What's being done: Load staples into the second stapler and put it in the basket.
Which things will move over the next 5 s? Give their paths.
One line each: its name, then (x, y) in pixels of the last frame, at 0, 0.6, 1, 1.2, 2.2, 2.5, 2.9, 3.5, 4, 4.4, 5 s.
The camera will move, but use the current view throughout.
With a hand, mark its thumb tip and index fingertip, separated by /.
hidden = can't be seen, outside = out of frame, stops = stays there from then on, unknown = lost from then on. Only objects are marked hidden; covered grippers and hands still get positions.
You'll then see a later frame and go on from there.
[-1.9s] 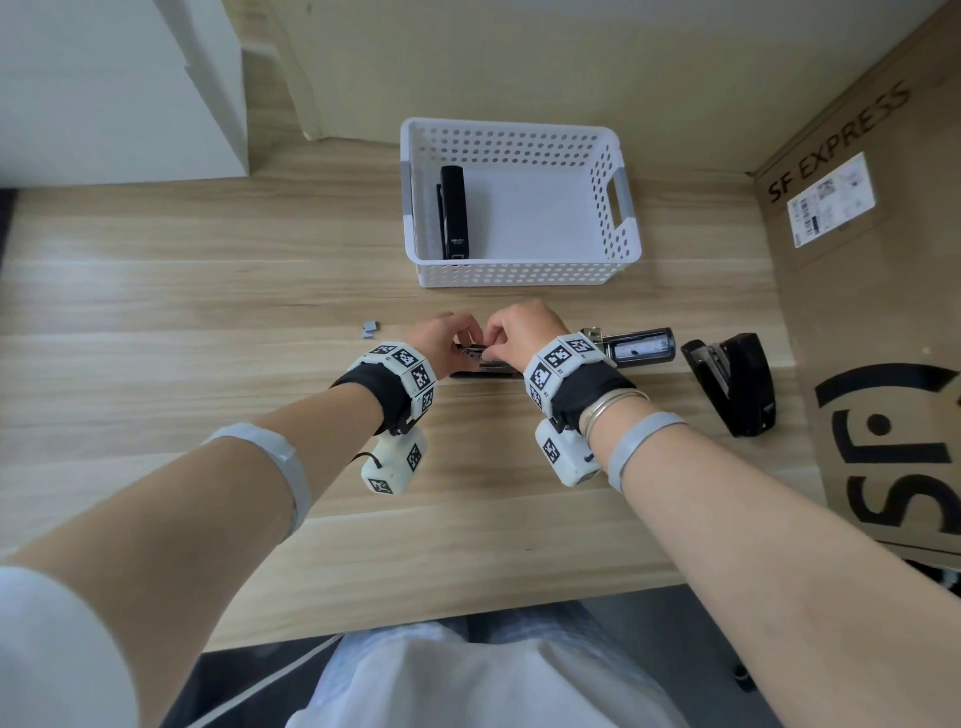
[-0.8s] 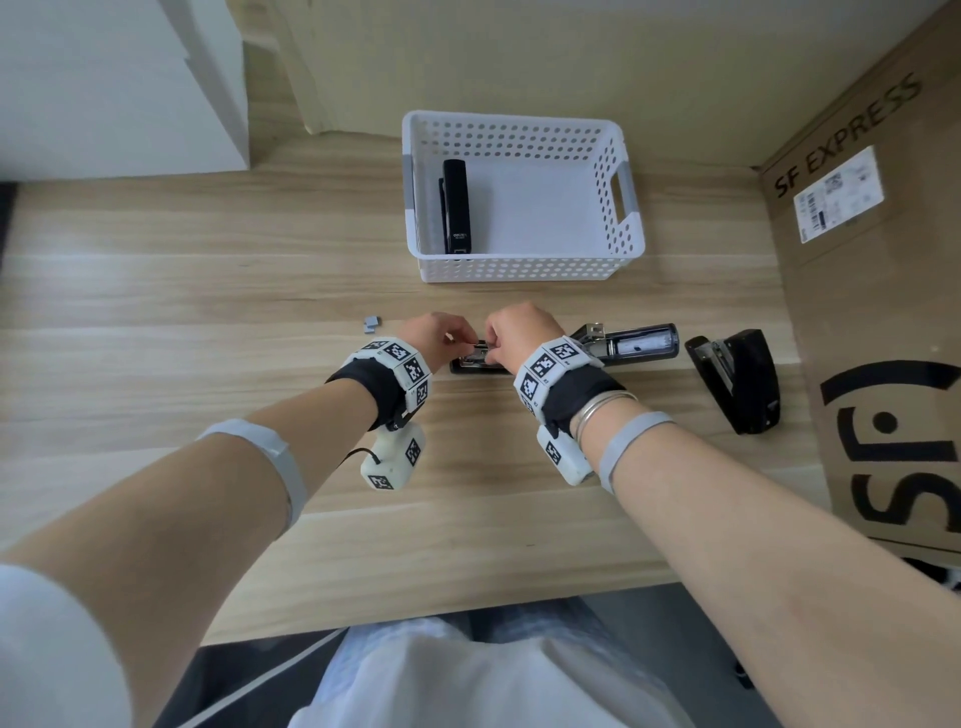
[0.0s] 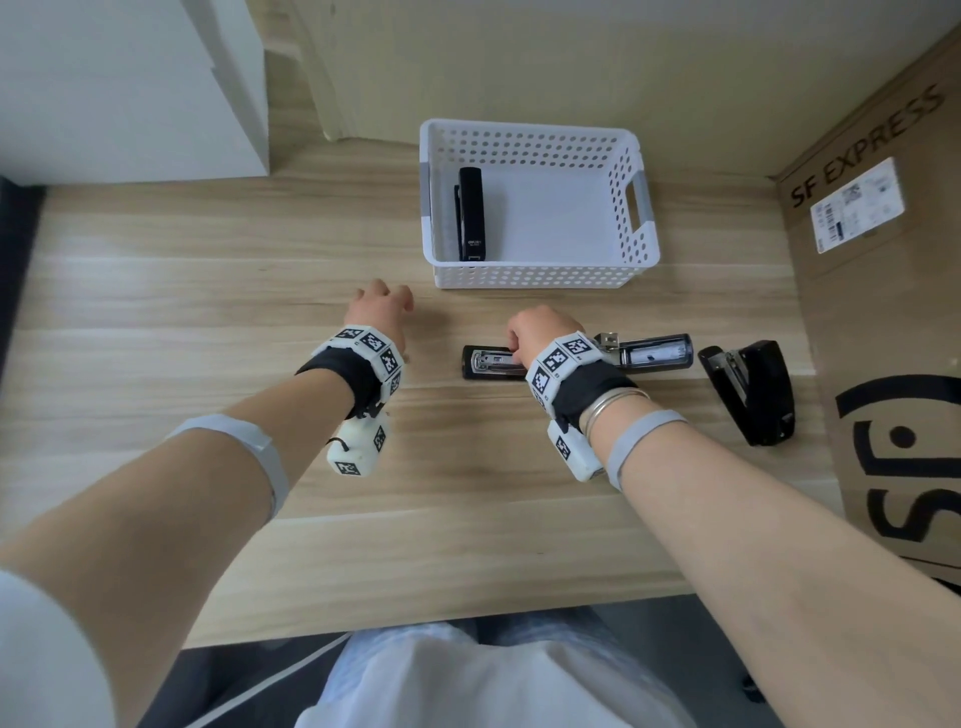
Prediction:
left hand: (390, 336)/(405, 307) (429, 318)/(421, 310) (496, 330)/(490, 309) (498, 333)/(495, 318) (375, 332)/(406, 327) (382, 367)/(397, 359) (401, 352)/(405, 347) (447, 335)/(455, 331) (490, 341)/(478, 315) (451, 338)/(454, 331) (389, 352)/(407, 332)
right hand: (520, 354)/(513, 349) (489, 342)/(484, 334) (492, 336)/(481, 327) (491, 340)/(487, 328) (498, 356)/(498, 352) (506, 350)/(498, 339) (502, 351)/(496, 341) (498, 340)/(490, 336) (486, 337)/(484, 329) (496, 358)/(489, 350) (495, 354)/(491, 354)

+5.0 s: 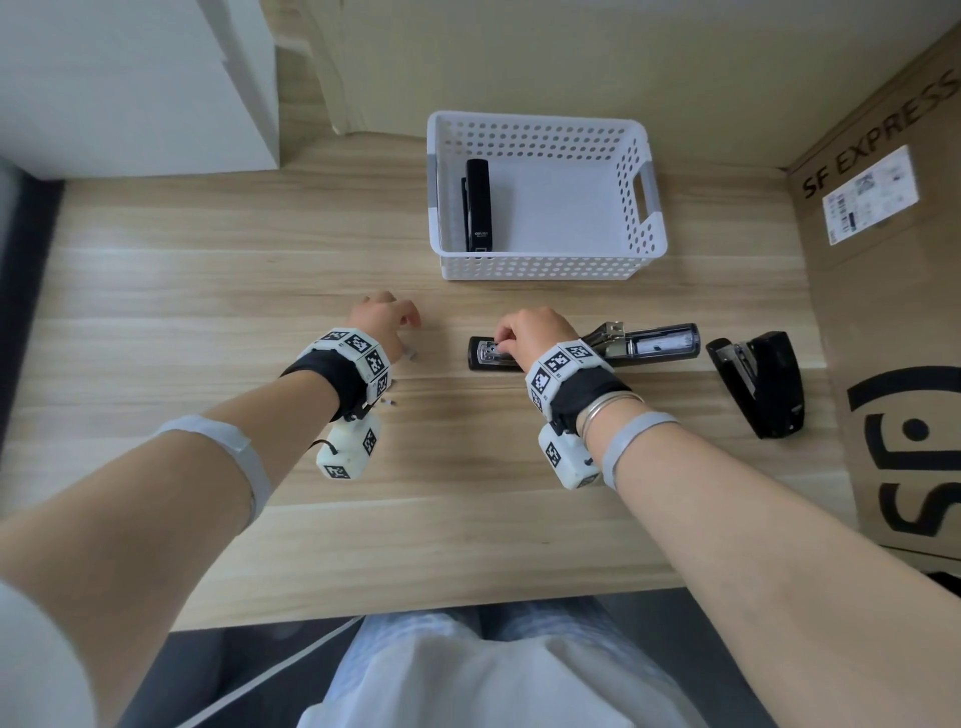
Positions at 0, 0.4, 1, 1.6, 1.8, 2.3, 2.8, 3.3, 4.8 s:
large dark grey stapler: (584, 347) (584, 347) (584, 347) (584, 347) (584, 347) (583, 348) (580, 351) (574, 351) (522, 329)
left hand: (396, 341)/(414, 323) (398, 342)/(419, 341) (442, 333)/(447, 323) (467, 337)/(477, 329) (458, 337)/(478, 332) (459, 348)/(479, 332) (470, 371)/(484, 340) (476, 371)/(483, 337) (485, 351)/(486, 313)
right hand: (501, 344)/(497, 345) (520, 334)/(510, 336) (494, 334)/(491, 333) (496, 342)/(496, 340) (498, 343)/(500, 343) (497, 341)/(499, 348) (579, 291)/(565, 298) (658, 363)/(637, 329) (551, 360)/(550, 329)

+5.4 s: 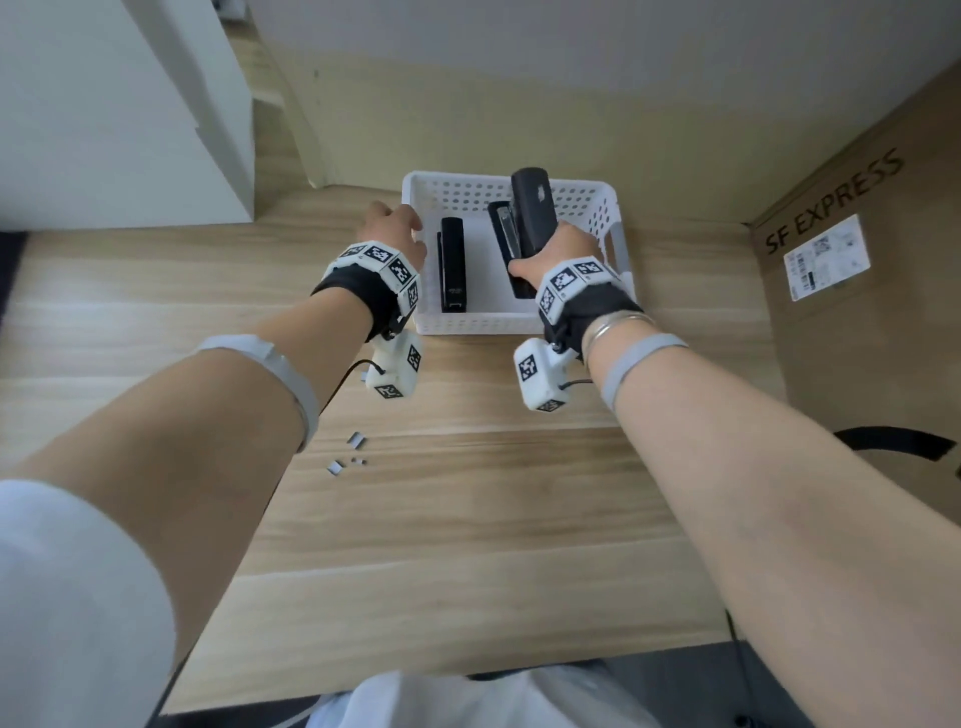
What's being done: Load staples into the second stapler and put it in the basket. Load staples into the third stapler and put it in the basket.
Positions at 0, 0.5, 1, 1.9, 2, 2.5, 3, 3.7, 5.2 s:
large dark grey stapler: (526, 228) (500, 252) (514, 259) (502, 258) stops
glossy black stapler: (736, 426) (736, 426) (736, 426) (586, 382) (549, 381) (520, 394) (521, 393) (512, 397) (514, 404)
short strip of staples: (356, 440) (356, 440) (356, 440) (356, 440) (356, 440) (356, 440) (356, 440) (356, 440) (431, 378)
left hand: (416, 242)/(414, 228) (405, 237)/(411, 225) (496, 247)/(510, 243) (584, 400)/(575, 363) (547, 404)/(539, 372) (474, 406)/(470, 397) (472, 405)/(469, 397) (374, 407)/(381, 399) (429, 393)/(427, 386)
right hand: (514, 264)/(541, 246) (491, 285)/(520, 264) (584, 271)/(602, 261) (622, 403)/(600, 376) (577, 394)/(556, 376) (502, 387)/(509, 386) (572, 402)/(558, 386) (542, 364)/(521, 360) (428, 393)/(427, 376)

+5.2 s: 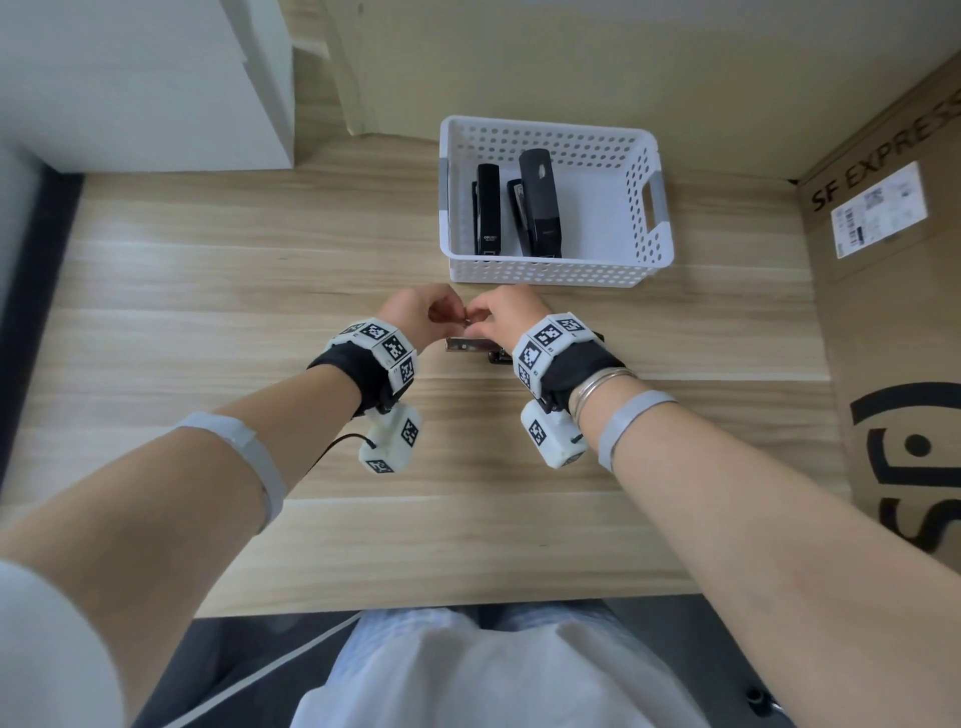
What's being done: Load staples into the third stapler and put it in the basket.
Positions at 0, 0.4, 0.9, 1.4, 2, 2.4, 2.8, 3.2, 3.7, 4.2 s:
short strip of staples: (401, 319) (401, 319) (401, 319) (401, 322) (464, 315) (464, 329) (475, 341) hidden hidden hidden
short strip of staples: (466, 318) (478, 344) hidden hidden hidden hidden hidden hidden hidden hidden
left hand: (463, 332)/(462, 323) (458, 350)/(454, 335) (395, 329)/(412, 314) (390, 322)/(400, 310) (462, 323)/(461, 315) (462, 334)/(460, 330) (455, 333)/(460, 323) (446, 334)/(454, 326) (403, 347)/(425, 335) (372, 403)/(394, 374)
right hand: (462, 332)/(461, 318) (479, 337)/(476, 335) (479, 340)/(477, 340) (503, 339)/(491, 333) (462, 320)/(459, 313) (466, 325)/(462, 327) (479, 336)/(470, 328) (479, 341)/(480, 339) (498, 333)/(487, 332) (491, 334)/(481, 336)

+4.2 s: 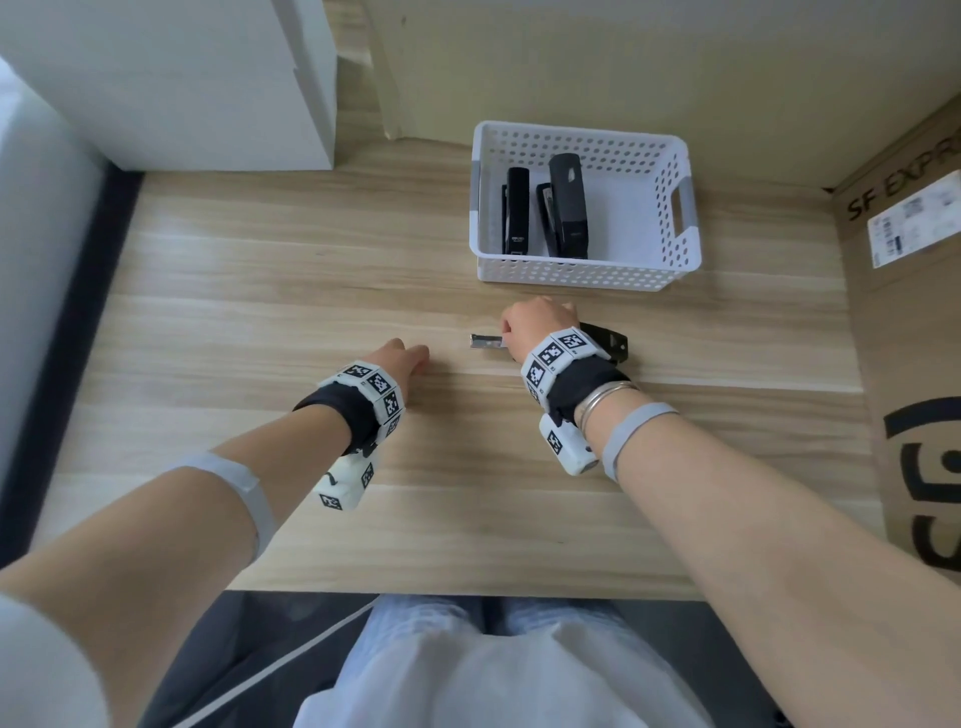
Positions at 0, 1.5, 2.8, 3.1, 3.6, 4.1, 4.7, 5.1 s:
left hand: (397, 395)/(419, 368) (480, 342)/(483, 323) (422, 374)/(431, 366) (431, 359)/(432, 357) (479, 317)/(481, 315) (482, 312)/(480, 315) (467, 336)/(471, 334) (464, 336)/(468, 333)
right hand: (515, 331)/(505, 334) (490, 333)/(491, 330) (499, 326)/(504, 327) (502, 322)/(504, 330) (477, 320)/(483, 316) (479, 312)/(481, 309) (483, 334)/(494, 339) (483, 333)/(494, 339)

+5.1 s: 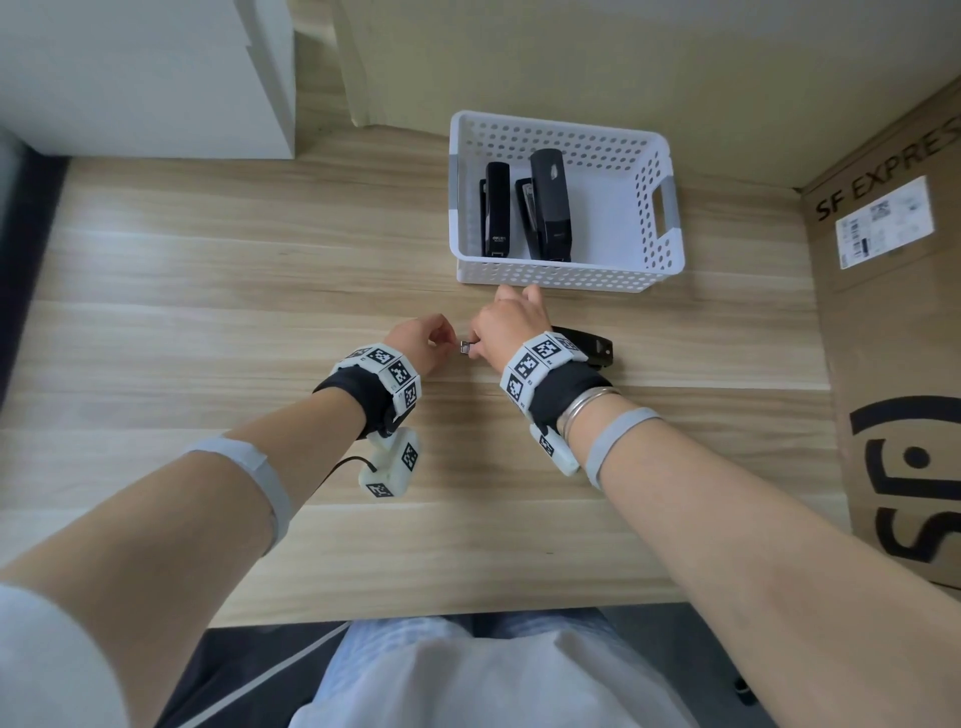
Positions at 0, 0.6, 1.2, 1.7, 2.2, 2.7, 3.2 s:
glossy black stapler: (556, 348) (550, 352) (556, 351) (559, 344) (552, 323) (602, 187) (596, 201)
left hand: (445, 343)/(449, 339) (462, 337)/(453, 358) (496, 344)/(501, 362) (505, 340)/(515, 352) (523, 303)/(510, 312) (486, 145)/(485, 152) (450, 166)/(457, 167)
right hand: (467, 341)/(477, 346) (527, 299)/(516, 296) (602, 358)/(596, 356) (604, 354)/(593, 354) (558, 339)/(557, 297) (605, 166)/(621, 156) (599, 185)/(621, 175)

